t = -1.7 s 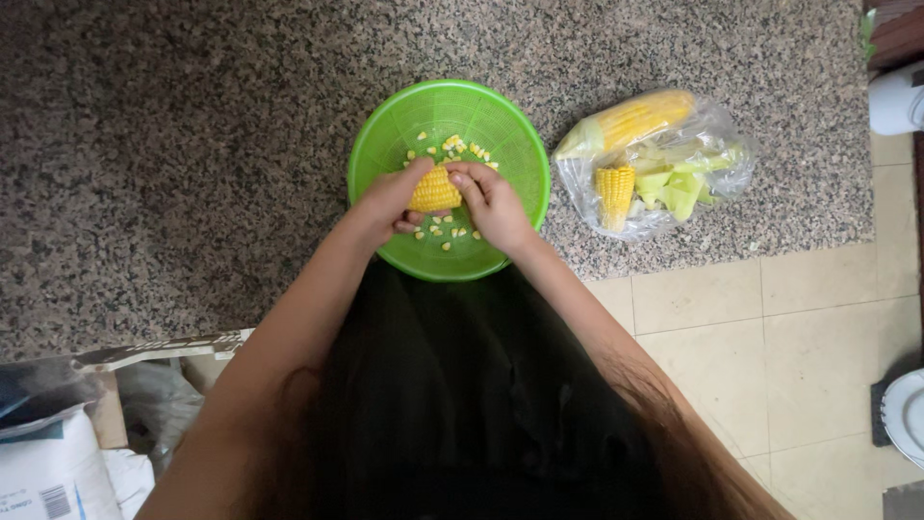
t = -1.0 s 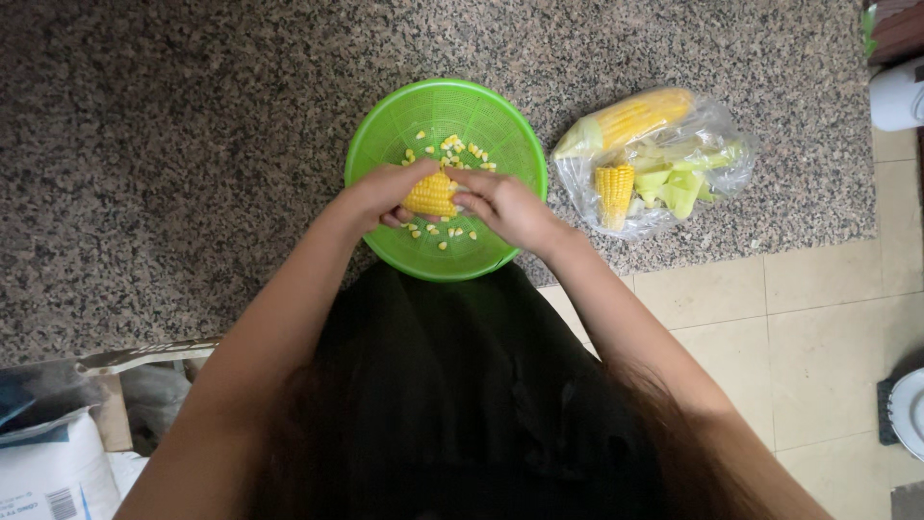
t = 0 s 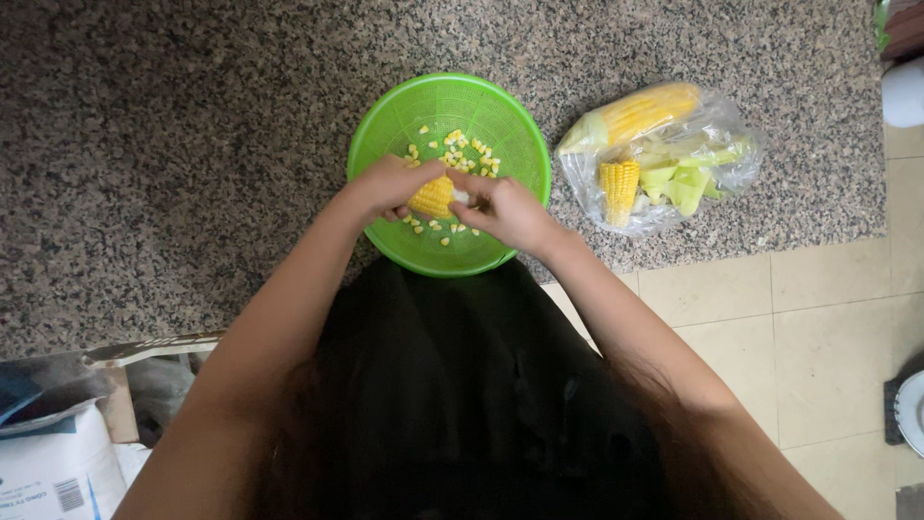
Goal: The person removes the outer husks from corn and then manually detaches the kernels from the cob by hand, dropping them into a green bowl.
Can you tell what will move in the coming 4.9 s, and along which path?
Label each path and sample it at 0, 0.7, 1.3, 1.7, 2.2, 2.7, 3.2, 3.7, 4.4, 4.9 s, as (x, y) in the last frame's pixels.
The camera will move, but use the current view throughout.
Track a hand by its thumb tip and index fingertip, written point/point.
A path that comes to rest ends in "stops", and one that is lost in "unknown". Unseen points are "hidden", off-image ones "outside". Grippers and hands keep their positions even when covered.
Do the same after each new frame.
short piece of yellow corn cob: (433, 196) (434, 196) (429, 178) (436, 174) (433, 169) (429, 171) (427, 179) stops
left hand: (441, 166)/(434, 195) (441, 167)/(436, 200) (440, 164)/(438, 158) (442, 158)/(442, 153) (425, 150)/(425, 154) (403, 142)/(435, 170) (408, 150)/(434, 182) (408, 147)/(434, 178) (437, 151)/(429, 175) (427, 149)/(422, 177)
right hand: (453, 210)/(445, 172) (469, 192)/(448, 169) (464, 170)/(463, 148) (462, 164)/(452, 151) (483, 156)/(465, 146) (490, 152)/(479, 151) (449, 166)/(447, 150) (478, 154)/(460, 138) (471, 149)/(452, 169) (452, 177)/(446, 166)

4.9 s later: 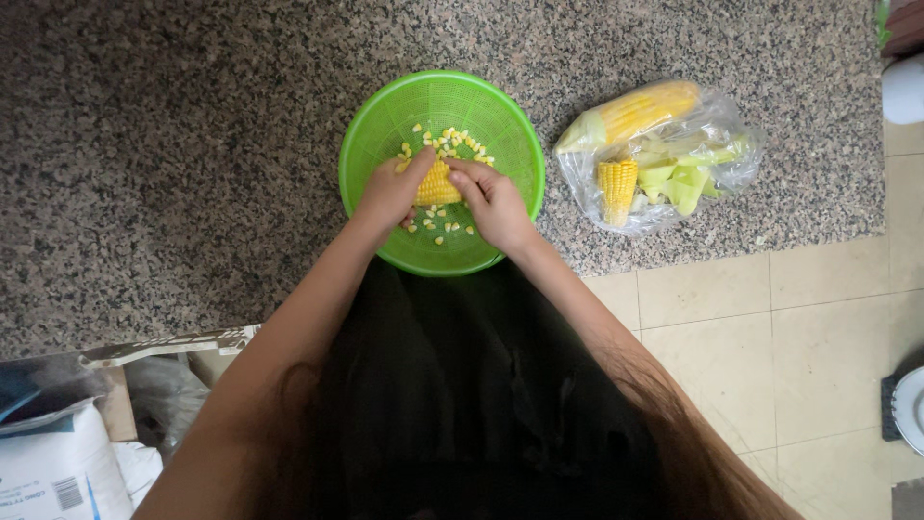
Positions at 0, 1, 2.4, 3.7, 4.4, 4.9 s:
right hand: (454, 178)/(448, 168) (454, 170)/(445, 159) (468, 163)/(461, 144) (473, 154)/(450, 159) (478, 149)/(460, 142) (465, 156)/(456, 143)

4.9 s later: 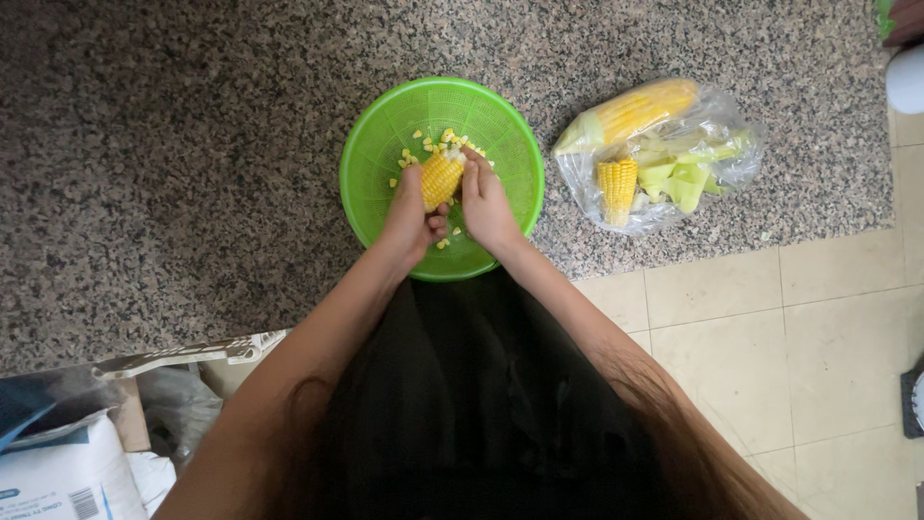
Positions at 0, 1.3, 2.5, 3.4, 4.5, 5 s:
left hand: (415, 165)/(441, 180) (416, 160)/(438, 177) (423, 157)/(436, 182) (423, 162)/(431, 183) (435, 167)/(429, 167) (419, 165)/(441, 195)
right hand: (467, 164)/(458, 152) (468, 167)/(452, 158) (476, 169)/(472, 149) (483, 173)/(468, 156) (473, 186)/(463, 155) (463, 171)/(458, 152)

